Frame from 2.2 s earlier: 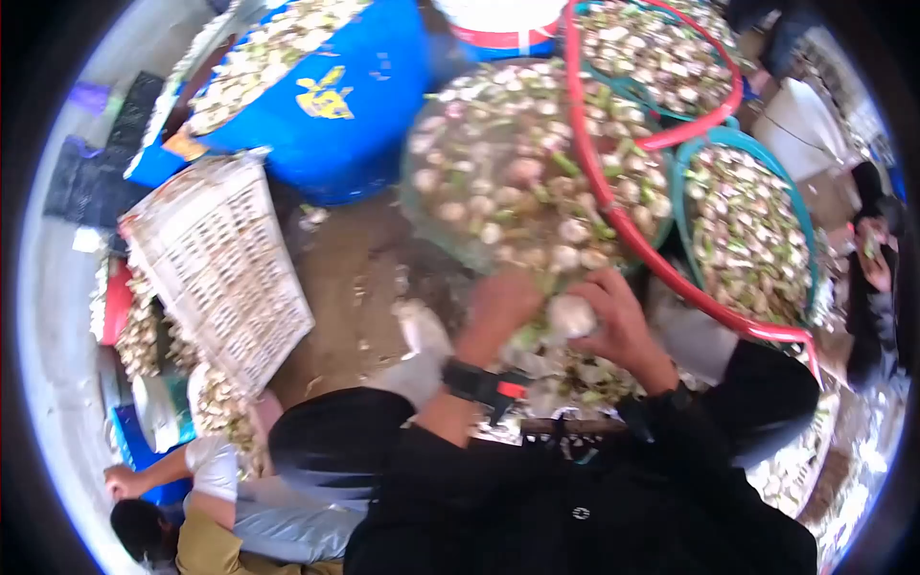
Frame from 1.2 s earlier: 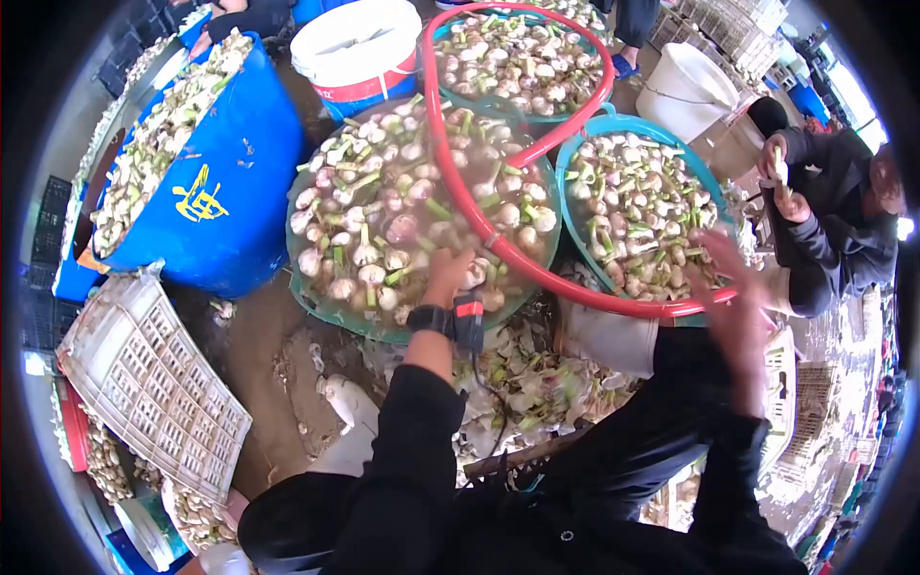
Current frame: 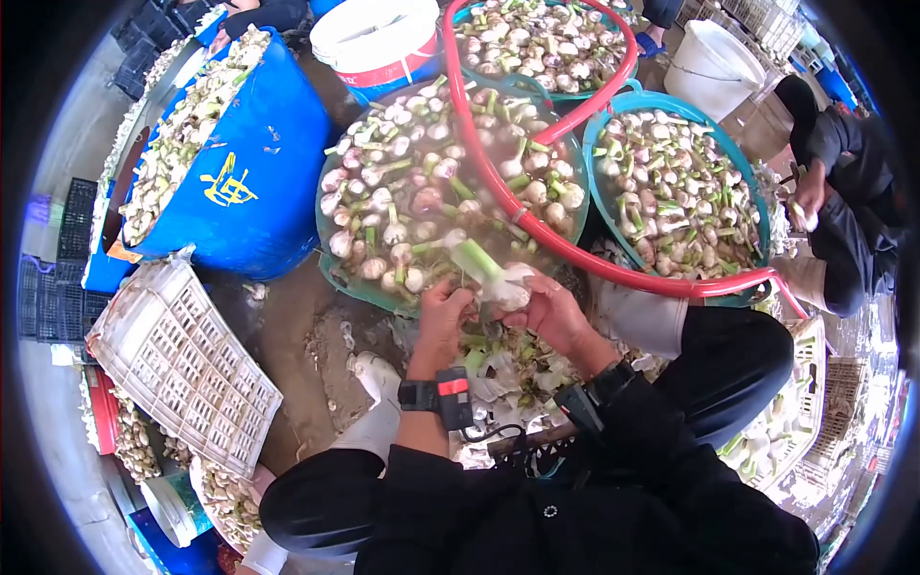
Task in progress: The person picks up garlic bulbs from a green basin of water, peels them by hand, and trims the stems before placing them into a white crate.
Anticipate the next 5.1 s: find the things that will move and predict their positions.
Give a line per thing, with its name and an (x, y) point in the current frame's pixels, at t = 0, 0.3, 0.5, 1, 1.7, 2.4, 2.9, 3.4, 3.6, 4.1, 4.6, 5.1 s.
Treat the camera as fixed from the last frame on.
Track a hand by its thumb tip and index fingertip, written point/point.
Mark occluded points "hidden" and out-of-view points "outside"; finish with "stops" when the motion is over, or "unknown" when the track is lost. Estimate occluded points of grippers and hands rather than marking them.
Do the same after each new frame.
white garlic bulb with green stem: (502, 286) (507, 288) (506, 310) (515, 317) (522, 311) (509, 339) (510, 332) (504, 332) (691, 242) hidden hidden hidden
left hand: (470, 283)/(473, 278) (482, 280)/(490, 283) (480, 285)/(489, 287) (446, 318)/(438, 313) (492, 323)/(489, 326) (481, 295)/(481, 299) (487, 316)/(486, 309) (489, 313)/(484, 306) (495, 307)/(499, 290) (418, 212)/(393, 179) (444, 197)/(434, 171) (414, 187)/(396, 164)
right hand: (519, 289)/(510, 262) (510, 289)/(503, 274) (516, 288)/(492, 296) (526, 301)/(503, 304) (528, 306)/(516, 298) (523, 335)/(501, 330) (506, 359)/(505, 322) (518, 342)/(517, 299) (681, 268)/(706, 219) (761, 277)/(762, 239) (546, 147)/(544, 136) (534, 151)/(531, 146)

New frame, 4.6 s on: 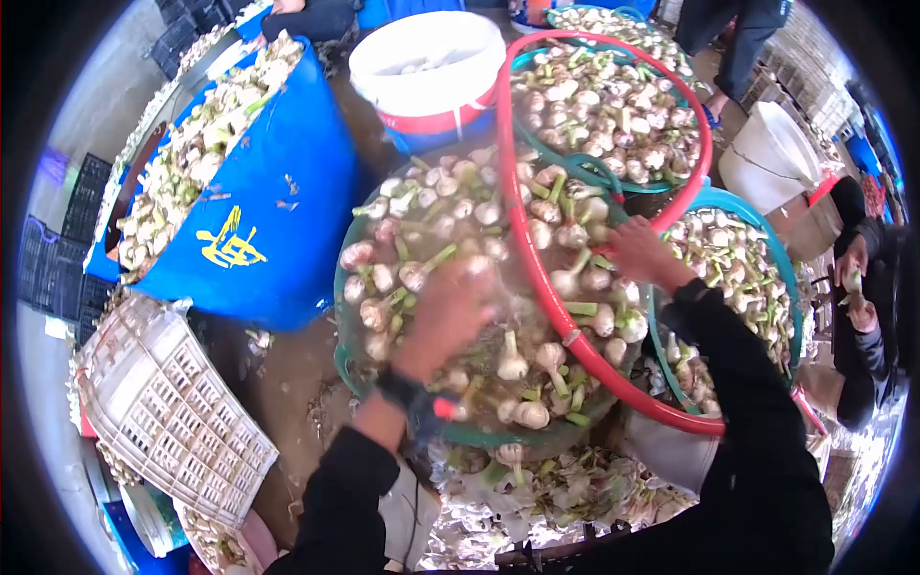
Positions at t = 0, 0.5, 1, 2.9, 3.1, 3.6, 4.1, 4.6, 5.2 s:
left hand: (493, 314)/(485, 277) (460, 299)/(440, 261) (504, 287)/(499, 266) (480, 292)/(482, 295) (434, 372)/(414, 353) (456, 454)/(457, 421) (412, 311)/(389, 284) (502, 329)/(496, 292) (460, 348)/(466, 337)
right hand: (611, 258)/(611, 243) (595, 258)/(593, 249) (521, 385)/(500, 372) (511, 344)/(507, 320) (546, 384)/(552, 337) (566, 445)/(558, 424) (514, 376)/(519, 340) (572, 367)/(567, 336) (516, 340)/(510, 324)

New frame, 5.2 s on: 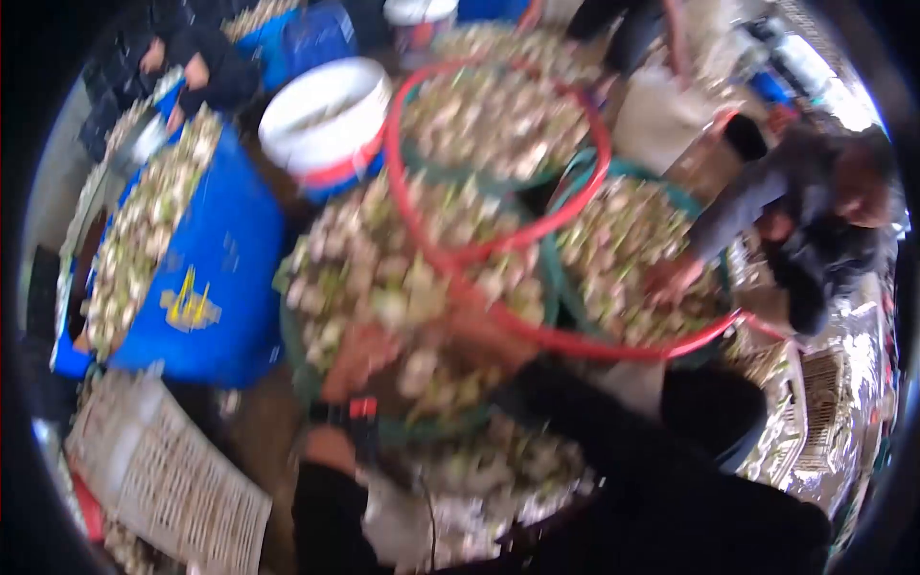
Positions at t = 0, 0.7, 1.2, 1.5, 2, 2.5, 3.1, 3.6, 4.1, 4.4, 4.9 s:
left hand: (394, 347)/(398, 339) (427, 429)/(433, 423) unknown
right hand: (440, 331)/(432, 320) (487, 380)/(476, 363) unknown

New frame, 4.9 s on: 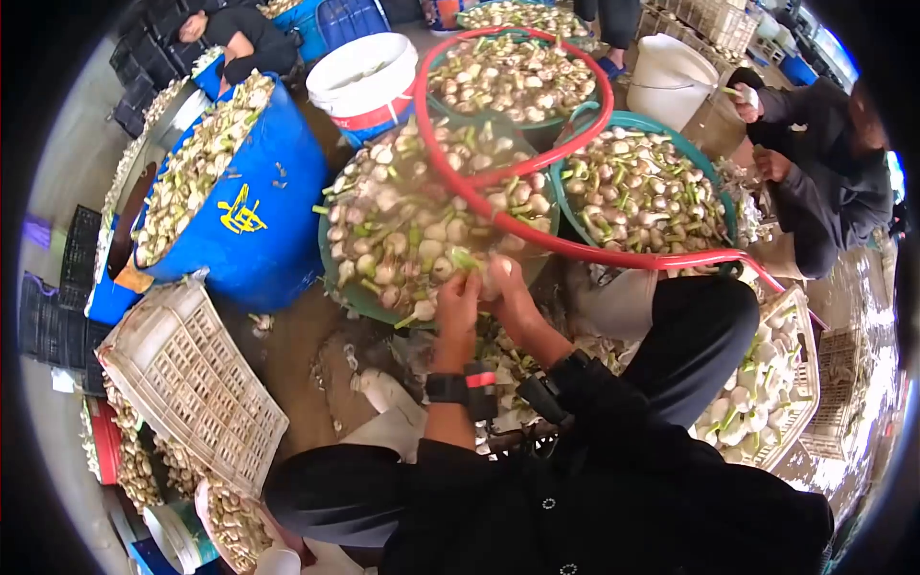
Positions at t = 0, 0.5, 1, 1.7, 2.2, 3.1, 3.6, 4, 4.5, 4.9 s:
white garlic bulb with green stem: (490, 275) (484, 314) (503, 309) (501, 322) (503, 338) (499, 324) (501, 319) (496, 326) (760, 191) hidden
left hand: (473, 273)/(482, 274) (423, 283)/(436, 284) (486, 315)/(486, 310) (436, 319)/(431, 321) (471, 314)/(461, 318) (476, 318)/(471, 315) (481, 325)/(475, 317) (480, 325)/(478, 320) (385, 262)/(378, 265) (420, 236)/(409, 242)
right hand: (498, 264)/(487, 262) (485, 294)/(467, 305) (509, 286)/(495, 297) (506, 316)/(488, 328) (503, 334)/(491, 335) (499, 347)/(501, 321) (503, 342)/(505, 311) (501, 353)/(483, 309) (772, 203)/(751, 184) (710, 239)/(733, 188)

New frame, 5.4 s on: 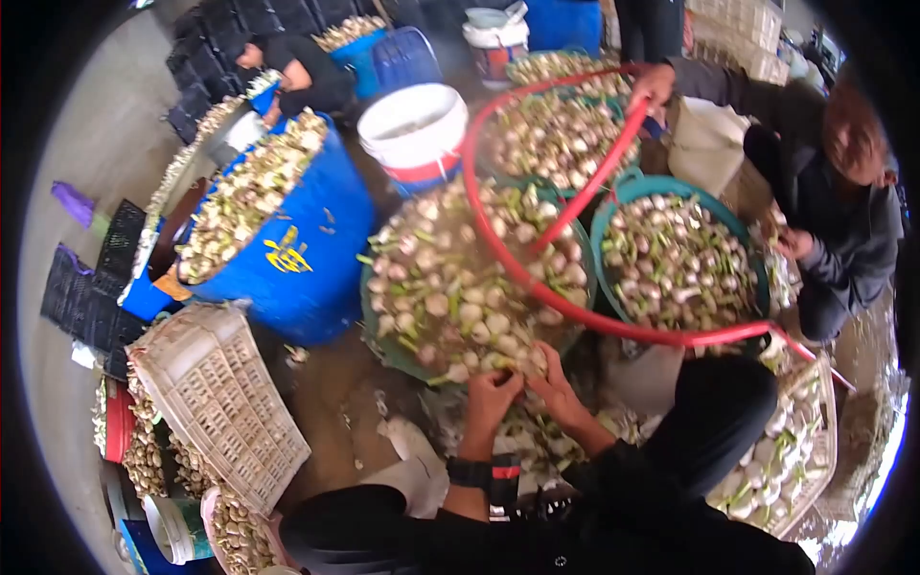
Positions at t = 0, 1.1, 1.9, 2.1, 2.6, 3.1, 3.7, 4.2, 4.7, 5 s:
white garlic bulb with green stem: (529, 362) (535, 401) (540, 366) (557, 370) (557, 369) (559, 365) (718, 304) hidden hidden hidden
left hand: (518, 374)/(521, 381) (515, 366)/(518, 364) (505, 360)/(513, 365) (461, 350)/(470, 348) (542, 370)/(535, 351) (524, 393)/(515, 384) (445, 329)/(439, 324) (491, 310)/(481, 296) (444, 295)/(412, 293) (428, 293)/(427, 282)
right hand: (531, 377)/(536, 346) (537, 377)/(516, 391) (560, 349)/(540, 349) (567, 346)/(542, 355) (562, 353)/(547, 354) (565, 350)/(550, 350) (730, 282)/(718, 268) (707, 316)/(719, 282) (497, 336)/(519, 300) (485, 269)/(480, 264)

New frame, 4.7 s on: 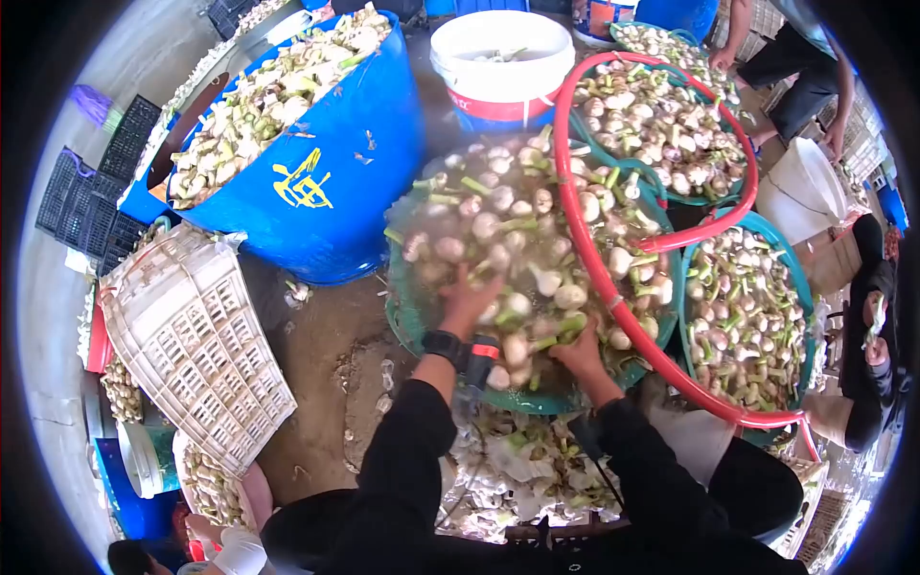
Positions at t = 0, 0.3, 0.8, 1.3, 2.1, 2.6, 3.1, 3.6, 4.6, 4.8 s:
left hand: (501, 280)/(459, 262) (483, 275)/(484, 258) (516, 318)/(508, 310) (316, 286)/(313, 279) (297, 288)/(290, 287) (281, 296)/(294, 290) (476, 267)/(440, 244) (492, 314)/(456, 292) (530, 268)/(520, 259) (481, 271)/(473, 267)
right hand: (550, 344)/(585, 308) (571, 273)/(562, 260) (612, 442)/(608, 433) (601, 419)/(607, 405) (558, 429)/(566, 411) (569, 436)/(574, 417) (583, 458)/(598, 452) (586, 305)/(585, 290) (543, 286)/(573, 265) (575, 306)/(593, 261)

